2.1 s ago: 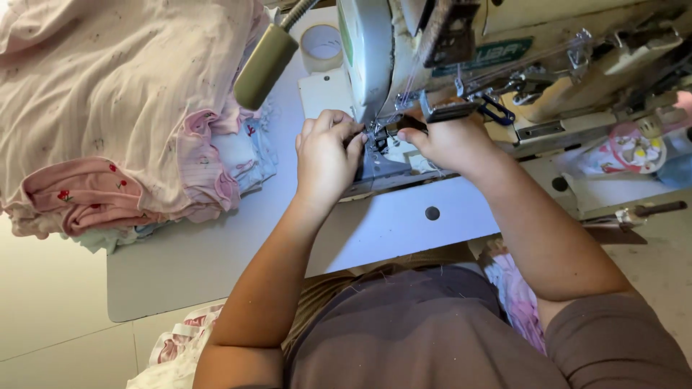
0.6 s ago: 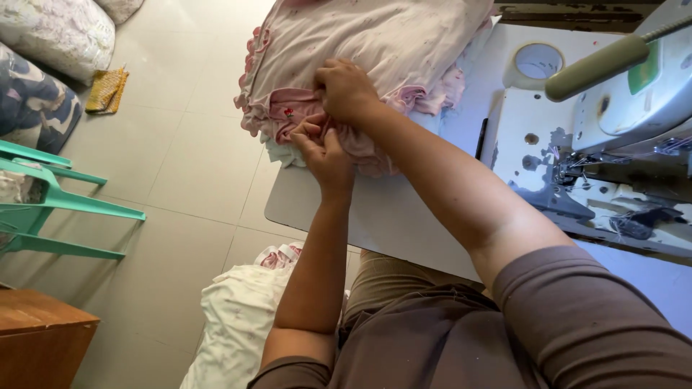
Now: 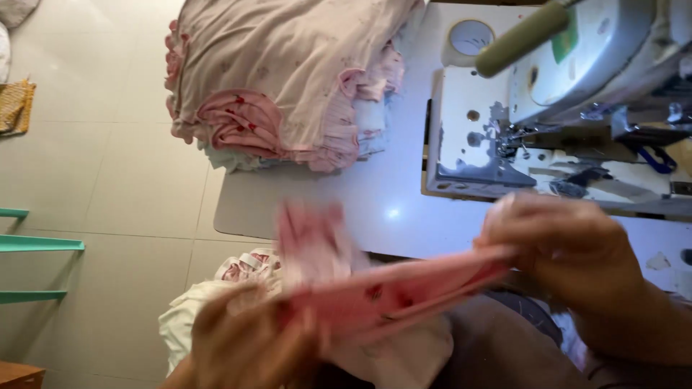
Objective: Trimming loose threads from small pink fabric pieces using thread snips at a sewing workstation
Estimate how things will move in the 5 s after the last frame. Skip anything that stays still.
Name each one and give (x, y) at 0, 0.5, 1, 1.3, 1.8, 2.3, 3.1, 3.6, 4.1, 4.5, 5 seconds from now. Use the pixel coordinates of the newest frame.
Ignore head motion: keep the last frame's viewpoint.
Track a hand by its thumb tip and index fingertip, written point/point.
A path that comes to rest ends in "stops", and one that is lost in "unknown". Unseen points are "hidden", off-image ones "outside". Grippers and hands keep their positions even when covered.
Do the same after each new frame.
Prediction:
pink garment with cherry-print band: (373, 303) (413, 269) (433, 199) (454, 193) (449, 195) (450, 194) (451, 195) (449, 194) (449, 193) (449, 184) (457, 156)
left hand: (325, 340)/(313, 321) (372, 236)/(373, 236) (447, 109)/(447, 106) (500, 103)/(494, 98) (486, 93)/(475, 98) (492, 89)/(482, 94) (510, 84)/(499, 87) (501, 84)/(496, 83) (513, 76)/(505, 74) (512, 69)/(505, 68) (462, 177)/(456, 176)
right hand: (498, 269)/(485, 251) (460, 256)/(462, 247) (473, 203)/(459, 210) (507, 204)/(490, 210) (510, 192)/(495, 201) (511, 191)/(498, 204) (511, 192)/(496, 199) (509, 192)/(496, 202) (509, 189)/(499, 206) (499, 188)/(488, 198) (509, 172)/(500, 146)

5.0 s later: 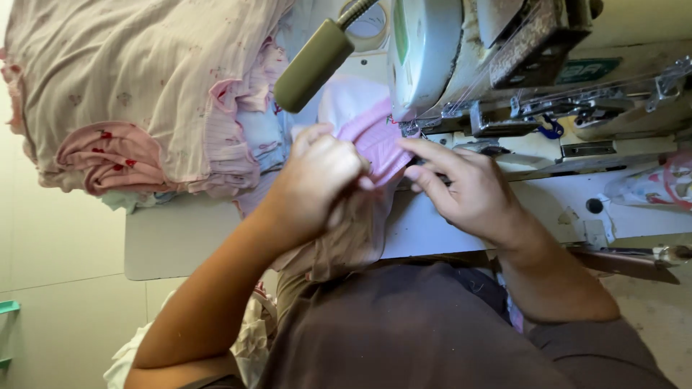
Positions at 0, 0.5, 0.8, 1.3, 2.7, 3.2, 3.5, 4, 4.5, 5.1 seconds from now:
pink garment with cherry-print band: (357, 162) (330, 163) (335, 169) (336, 173) (348, 145) (330, 158) (321, 152) (353, 141) (345, 167) (331, 171)
left hand: (364, 185)/(363, 181) (222, 155)/(232, 135) (399, 161)/(399, 138) (402, 159)/(402, 136) (390, 175)/(372, 193) (394, 157)/(392, 125) (393, 141)/(391, 112) (368, 91)/(338, 108) (421, 238)/(401, 238) (395, 171)/(403, 158)
right hand: (413, 169)/(399, 143) (404, 240)/(400, 228) (421, 223)/(421, 220) (423, 225)/(423, 220) (417, 201)/(408, 196) (419, 213)/(415, 205) (418, 198)/(416, 190) (414, 177)/(412, 165) (419, 202)/(414, 181) (422, 230)/(418, 224)

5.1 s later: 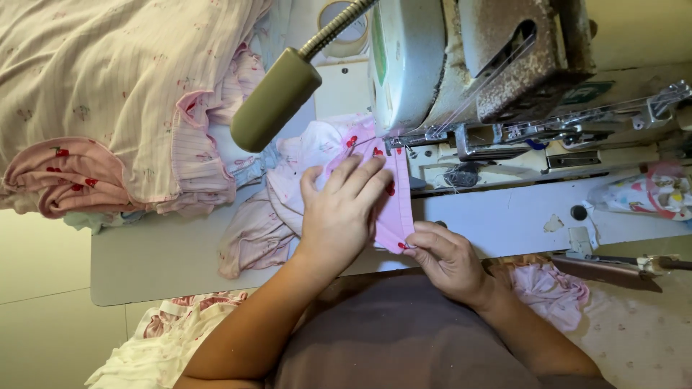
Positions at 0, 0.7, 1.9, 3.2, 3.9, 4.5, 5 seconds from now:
pink garment with cherry-print band: (314, 189) (313, 183) (310, 175) (322, 190) (317, 167) (318, 154) (334, 146)
left hand: (379, 190)/(387, 177) (378, 171)/(374, 163) (360, 121)/(359, 108) (392, 198)/(394, 182) (383, 161)/(375, 152) (377, 130)/(370, 118) (292, 158)/(295, 158)
right hand: (409, 247)/(405, 241) (411, 240)/(411, 235) (402, 191)/(400, 188) (416, 249)/(411, 243) (408, 215)/(404, 209) (406, 196)/(403, 192) (545, 136)/(556, 180)

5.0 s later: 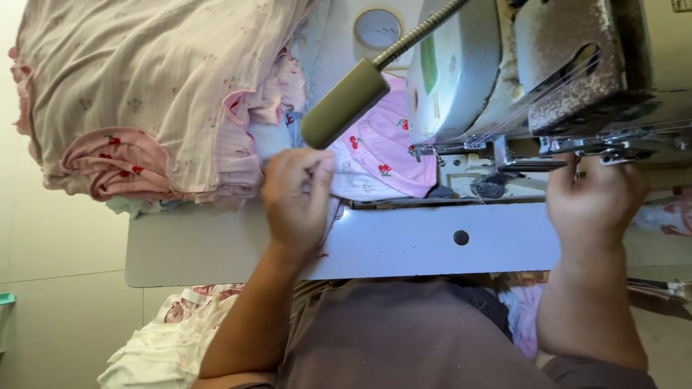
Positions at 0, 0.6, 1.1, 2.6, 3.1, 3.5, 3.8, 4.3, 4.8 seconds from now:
pink garment with cherry-print band: (368, 151) (359, 161) (340, 178) (355, 166) (356, 172) (356, 170) (357, 169) (358, 167) (366, 162)
blue-handled thread snips: hidden (496, 201) (347, 244) (384, 231) (384, 253) (396, 222) (388, 225) (384, 221) (451, 200)
left hand: (327, 160)/(329, 160) (303, 213)/(304, 219) (300, 251)/(308, 257) (360, 206)/(342, 220) (315, 192)/(328, 191) (317, 197)/(329, 196) (321, 196)/(333, 197) (329, 195)/(338, 194) (328, 194)/(332, 169)
right hand: (575, 154)/(584, 198) (515, 202)/(513, 191) (351, 251)/(362, 236) (378, 228)/(365, 214) (375, 240)/(369, 227) (390, 224)/(395, 210) (381, 224)/(385, 209) (383, 222)/(387, 208) (584, 158)/(585, 152)

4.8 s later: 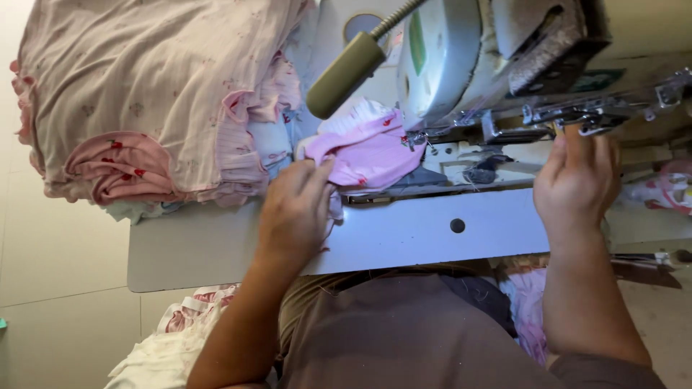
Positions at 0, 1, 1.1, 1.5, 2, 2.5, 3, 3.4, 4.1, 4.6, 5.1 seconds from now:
pink garment with cherry-print band: (362, 151) (359, 184) (358, 183) (355, 186) (364, 162) (366, 158) (375, 183) (372, 178) (367, 171) (370, 170) (366, 165)
blue-handled thread snips: (441, 182) (564, 136) stops
left hand: (327, 184)/(329, 160) (407, 179)/(402, 161) (403, 178)/(404, 158) (400, 167)/(401, 143) (391, 136)/(393, 114) (388, 198)/(371, 222) (397, 172)/(394, 153) (391, 156)/(392, 137) (395, 135)/(391, 122) (398, 182)/(398, 163) (400, 165)/(398, 145)
right hand: (566, 138)/(566, 134) (433, 244)/(432, 238) (432, 248)/(430, 243) (429, 238)/(427, 232) (421, 211)/(419, 208) (416, 215)/(414, 210) (433, 249)/(427, 243) (426, 231)/(424, 225) (422, 202)/(417, 198) (428, 234)/(421, 229) (424, 223)/(420, 217)

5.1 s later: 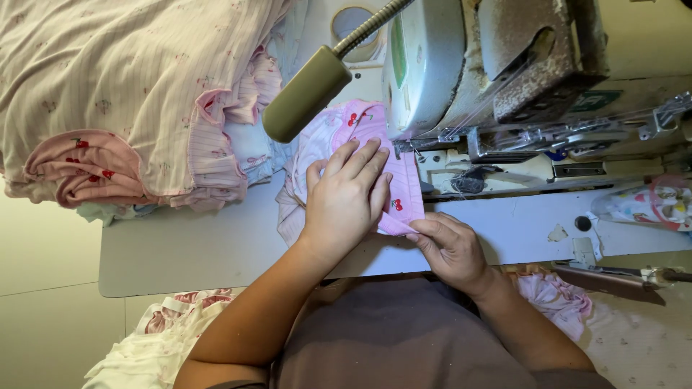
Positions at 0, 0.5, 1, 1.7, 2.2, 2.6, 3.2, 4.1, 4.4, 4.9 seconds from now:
pink garment with cherry-print band: (351, 173) (351, 167) (354, 179) (359, 179) (358, 181) (356, 176) (345, 160) (329, 151) (349, 147) (330, 152)
blue-handled thread snips: (555, 156) (555, 156) (555, 156) (555, 156) (555, 156) (555, 156) (555, 156) (555, 156) (552, 141) (465, 191)
left hand: (387, 175)/(386, 153) (383, 149)/(380, 125) (384, 123)/(388, 112) (375, 100)/(373, 90) (377, 89)/(372, 88) (374, 91)/(366, 87) (379, 127)/(373, 120) (367, 117)/(369, 111) (334, 91)/(330, 77) (374, 164)/(365, 163)
right hand: (411, 234)/(407, 228) (409, 208)/(405, 204) (413, 204)/(408, 202) (412, 194)/(411, 186) (414, 187)/(410, 177) (416, 183)/(409, 173) (413, 182)/(407, 176) (411, 245)/(403, 209) (530, 130)/(544, 130) (472, 193)/(480, 183)

